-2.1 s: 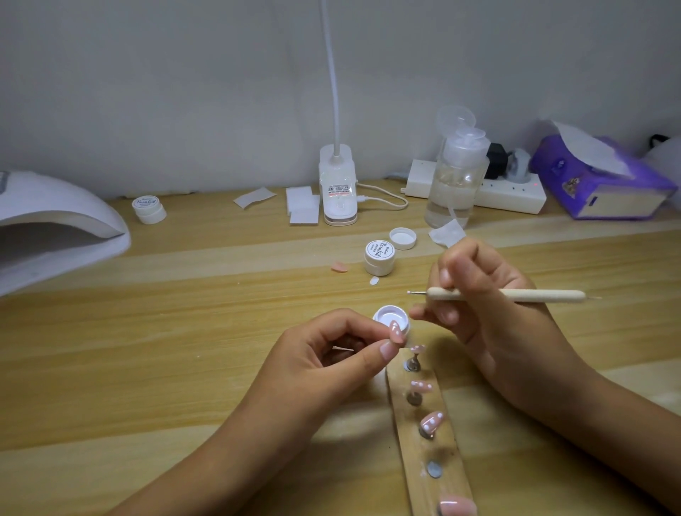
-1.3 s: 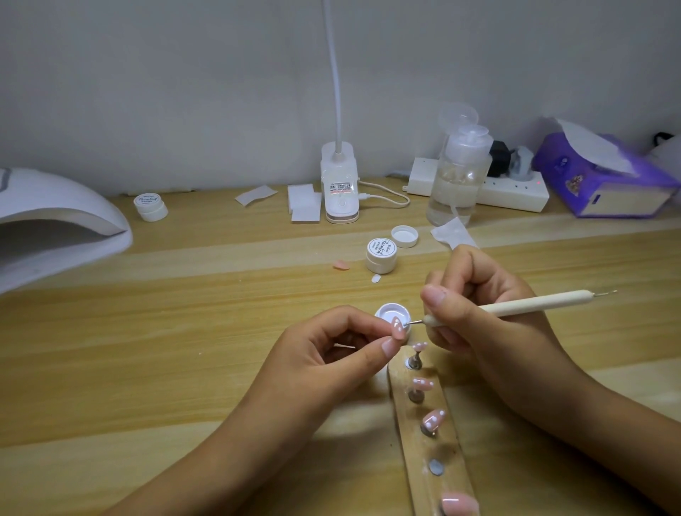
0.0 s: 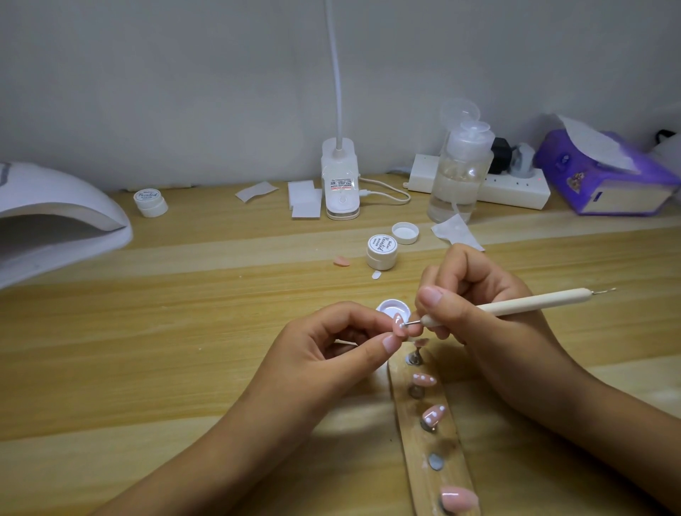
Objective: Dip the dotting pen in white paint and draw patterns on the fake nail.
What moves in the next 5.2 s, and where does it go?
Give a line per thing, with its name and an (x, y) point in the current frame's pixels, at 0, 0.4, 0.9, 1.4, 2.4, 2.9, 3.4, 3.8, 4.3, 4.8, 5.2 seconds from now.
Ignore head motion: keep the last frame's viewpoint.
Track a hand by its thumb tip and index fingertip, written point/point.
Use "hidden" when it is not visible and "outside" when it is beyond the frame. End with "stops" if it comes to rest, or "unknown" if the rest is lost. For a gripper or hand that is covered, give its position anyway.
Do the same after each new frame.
cream dotting pen: (509, 306) (508, 306) (508, 306) (493, 263) (439, 262) (503, 275) (501, 296) (499, 304) (497, 309) stops
pink polka-dot fake nail on metal stand: (400, 325) (399, 324) (400, 324) (395, 319) (370, 291) (375, 297) (380, 302) (385, 306) stops
left hand: (399, 343)/(406, 339) (404, 343)/(405, 342) (398, 341)/(404, 342) (394, 338)/(404, 331) (368, 310)/(380, 295) (376, 316)/(381, 306) (381, 321)/(390, 312) (393, 324)/(394, 318) (384, 327)/(395, 317) stops
right hand: (426, 295)/(454, 307) (425, 295)/(450, 308) (425, 295)/(452, 306) (439, 256)/(436, 249) (407, 291)/(399, 295) (442, 278)/(458, 273) (437, 289)/(447, 289) (433, 294)/(449, 296) (426, 302)/(447, 302) stops

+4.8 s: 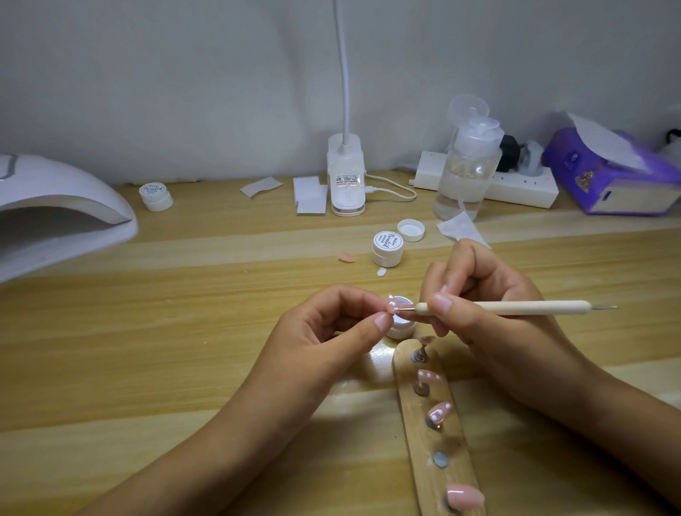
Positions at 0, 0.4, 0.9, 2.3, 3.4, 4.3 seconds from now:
cream dotting pen: (505, 307) (506, 308) (506, 307) (513, 245) (477, 248) (450, 264)
pink polka-dot fake nail on metal stand: (392, 305) (392, 306) (391, 304) (451, 453) stops
large pink fake nail on metal stand: (465, 497) (465, 497) (465, 497) (465, 497) (371, 288) (375, 287)
left hand: (392, 325)/(400, 318) (392, 324)/(401, 315) (396, 322)/(399, 318) (433, 448)/(426, 450) (380, 321)/(380, 311) (375, 308)/(380, 297)
right hand: (433, 299)/(454, 299) (433, 299)/(455, 300) (434, 296)/(455, 299) (466, 224)/(473, 229) (437, 257)/(415, 269) (419, 275)/(408, 295)

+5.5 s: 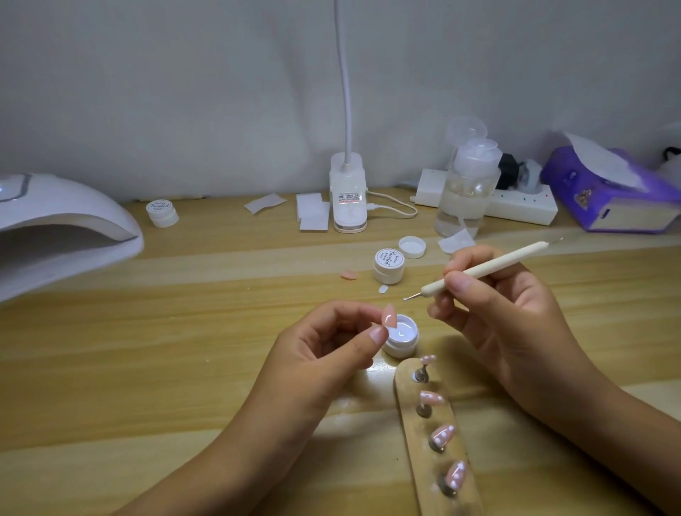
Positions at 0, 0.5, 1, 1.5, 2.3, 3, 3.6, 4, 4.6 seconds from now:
cream dotting pen: (484, 269) (486, 286) (520, 322) (524, 332) stops
large pink fake nail on metal stand: (389, 316) (394, 328) (397, 332) (407, 344) stops
left hand: (387, 334)/(394, 323) (394, 341)/(400, 333) (399, 345)/(403, 337) (409, 359)/(413, 351) (418, 358)/(413, 352) (425, 367)/(414, 353) (413, 361)/(414, 352) stops
right hand: (445, 291)/(452, 281) (436, 305)/(443, 300) (437, 310)/(450, 303) (435, 307)/(459, 312) (437, 312)/(463, 319) (433, 316)/(461, 319) stops

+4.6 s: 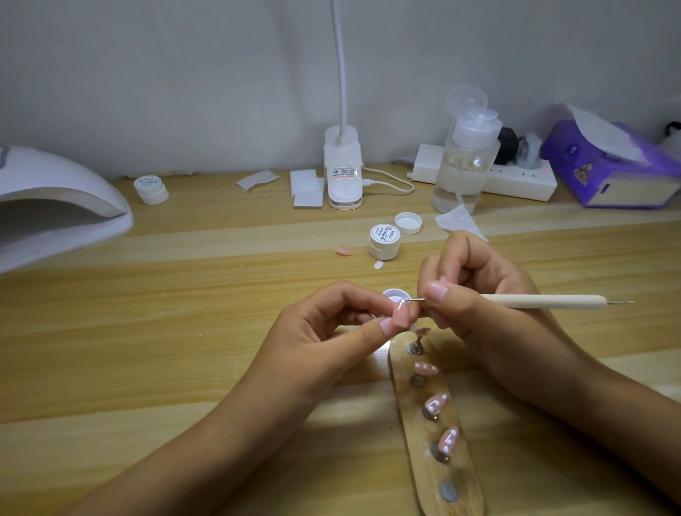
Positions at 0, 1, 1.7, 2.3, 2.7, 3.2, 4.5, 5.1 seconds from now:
cream dotting pen: (519, 301) (517, 302) (501, 246) (447, 254) (451, 252) (502, 257) (518, 300) (513, 304)
large pink fake nail on metal stand: (401, 314) (401, 314) (387, 297) (377, 287) (375, 287) (375, 283) (390, 302) (393, 304)
left hand: (408, 330)/(408, 321) (407, 328)/(408, 320) (394, 310)/(391, 305) (377, 303)/(380, 294) (374, 302)/(380, 293) (371, 300)/(380, 281) (397, 316)/(398, 309) (392, 321)/(401, 312)
right hand: (427, 285)/(454, 287) (427, 286)/(451, 287) (438, 250)/(435, 240) (405, 278)/(405, 288) (409, 276)/(403, 286) (436, 267)/(452, 263) (436, 287)/(451, 285) (429, 289)/(446, 289)

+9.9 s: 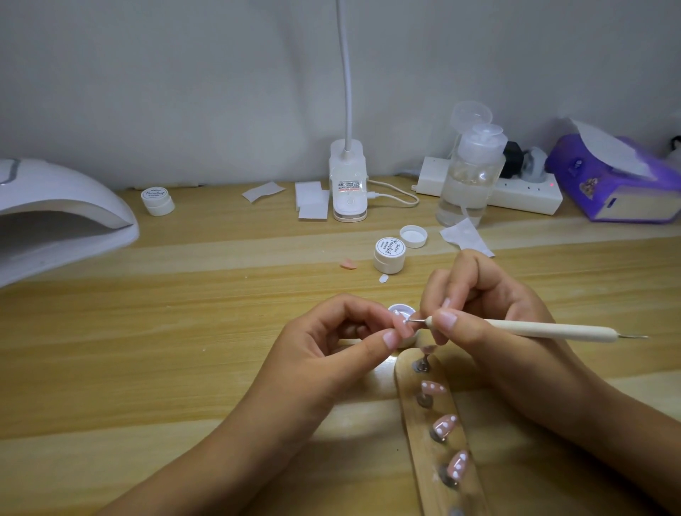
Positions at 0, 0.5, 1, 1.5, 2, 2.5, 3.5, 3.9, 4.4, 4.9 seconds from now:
cream dotting pen: (526, 329) (525, 329) (524, 329) (493, 250) (451, 270) (489, 247) (504, 288) (504, 289) (522, 310) (519, 322)
large pink fake nail on metal stand: (402, 326) (401, 326) (402, 325) (371, 292) (371, 297) (372, 295) (390, 309) stops
left hand: (401, 341)/(407, 334) (400, 339)/(406, 332) (400, 339)/(409, 332) (370, 310)/(374, 297) (366, 316)/(376, 305) (371, 314)/(379, 303) (395, 330)/(398, 319) (390, 328)/(401, 319) (391, 329)/(403, 317) (393, 328)/(410, 321)
right hand: (436, 316)/(456, 316) (435, 318)/(455, 317) (434, 316)/(454, 315) (442, 265)/(423, 265) (415, 291)/(405, 306) (447, 263)/(425, 275) (451, 291)/(443, 295) (451, 291)/(446, 301) (440, 303)/(452, 293) (433, 306)/(452, 304)

